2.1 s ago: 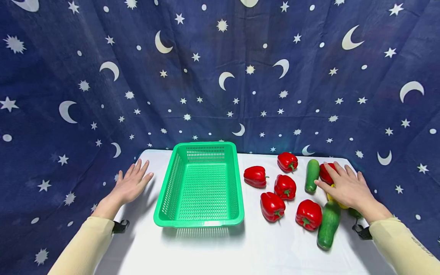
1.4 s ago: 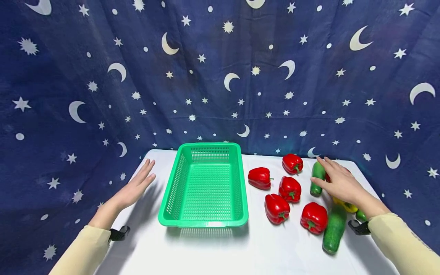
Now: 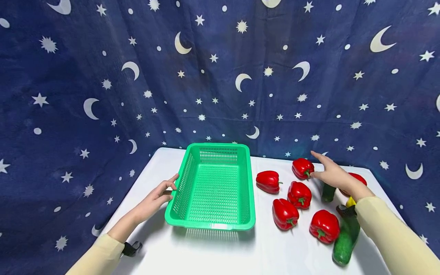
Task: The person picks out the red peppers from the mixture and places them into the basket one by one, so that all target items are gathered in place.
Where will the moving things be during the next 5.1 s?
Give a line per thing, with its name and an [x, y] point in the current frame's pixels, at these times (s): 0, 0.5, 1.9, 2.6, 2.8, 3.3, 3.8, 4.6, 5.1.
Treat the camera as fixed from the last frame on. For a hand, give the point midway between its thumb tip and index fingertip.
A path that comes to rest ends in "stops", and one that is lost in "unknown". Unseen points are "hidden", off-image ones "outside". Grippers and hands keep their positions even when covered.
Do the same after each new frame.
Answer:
small red bell pepper: [303, 169] [303, 169] [301, 169] [301, 168] [301, 168] [302, 166] [296, 154] [246, 143] [215, 148]
right hand: [313, 163] [313, 164] [304, 167] [303, 167] [303, 167] [304, 164] [297, 151] [248, 140] [217, 144]

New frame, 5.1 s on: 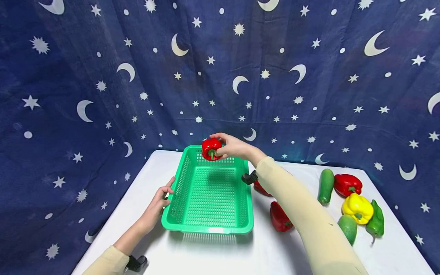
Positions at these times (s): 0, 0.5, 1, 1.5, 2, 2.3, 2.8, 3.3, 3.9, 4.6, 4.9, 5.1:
small red bell pepper: [212, 150] [202, 159] [204, 168] [201, 170] stops
right hand: [214, 146] [205, 156] [205, 164] [204, 167] [203, 169] [203, 168] [203, 166] [216, 155] [265, 159] [299, 180] [304, 184] [304, 187]

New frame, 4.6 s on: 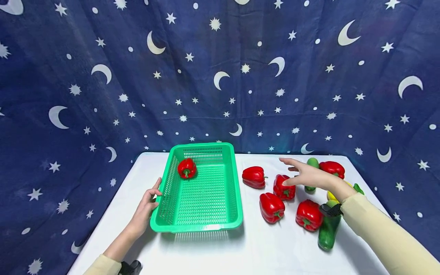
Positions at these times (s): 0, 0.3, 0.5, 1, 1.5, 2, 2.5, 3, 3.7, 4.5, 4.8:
red bell pepper: [285, 188] [285, 188] [285, 188] [285, 188] [285, 188] [285, 187] [284, 187] [284, 187] [284, 186] [286, 185] [287, 174]
right hand: [284, 171] [289, 175] [289, 178] [289, 183] [289, 185] [288, 186] [287, 185] [287, 186] [287, 185] [288, 183] [290, 172]

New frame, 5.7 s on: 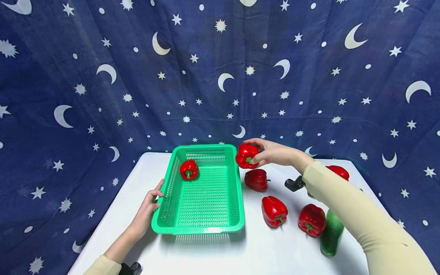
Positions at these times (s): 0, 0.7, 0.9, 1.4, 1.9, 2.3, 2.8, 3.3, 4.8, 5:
red bell pepper: [247, 156] [218, 153] [210, 151] [199, 151] [200, 156] [205, 163] [207, 167] stops
right hand: [250, 154] [219, 150] [211, 148] [200, 147] [201, 153] [205, 160] [208, 165] [207, 167] [211, 166] [213, 164]

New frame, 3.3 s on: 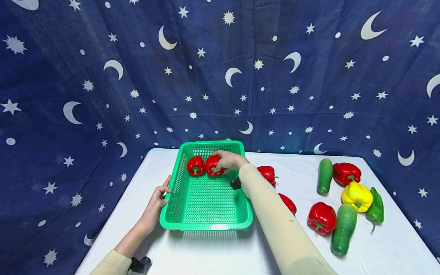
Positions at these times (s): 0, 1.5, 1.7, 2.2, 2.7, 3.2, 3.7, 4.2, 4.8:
right hand: [214, 164] [218, 163] [220, 160] [222, 155] [222, 153] [234, 152] [248, 153] [262, 159] [287, 176]

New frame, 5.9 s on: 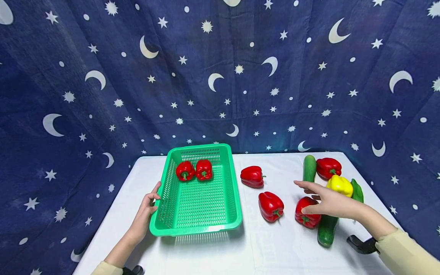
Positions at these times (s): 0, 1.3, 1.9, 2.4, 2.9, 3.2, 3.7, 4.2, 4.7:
red bell pepper: [308, 212] [309, 212] [300, 204] [296, 198] stops
right hand: [301, 197] [313, 211] [303, 204] [298, 197] stops

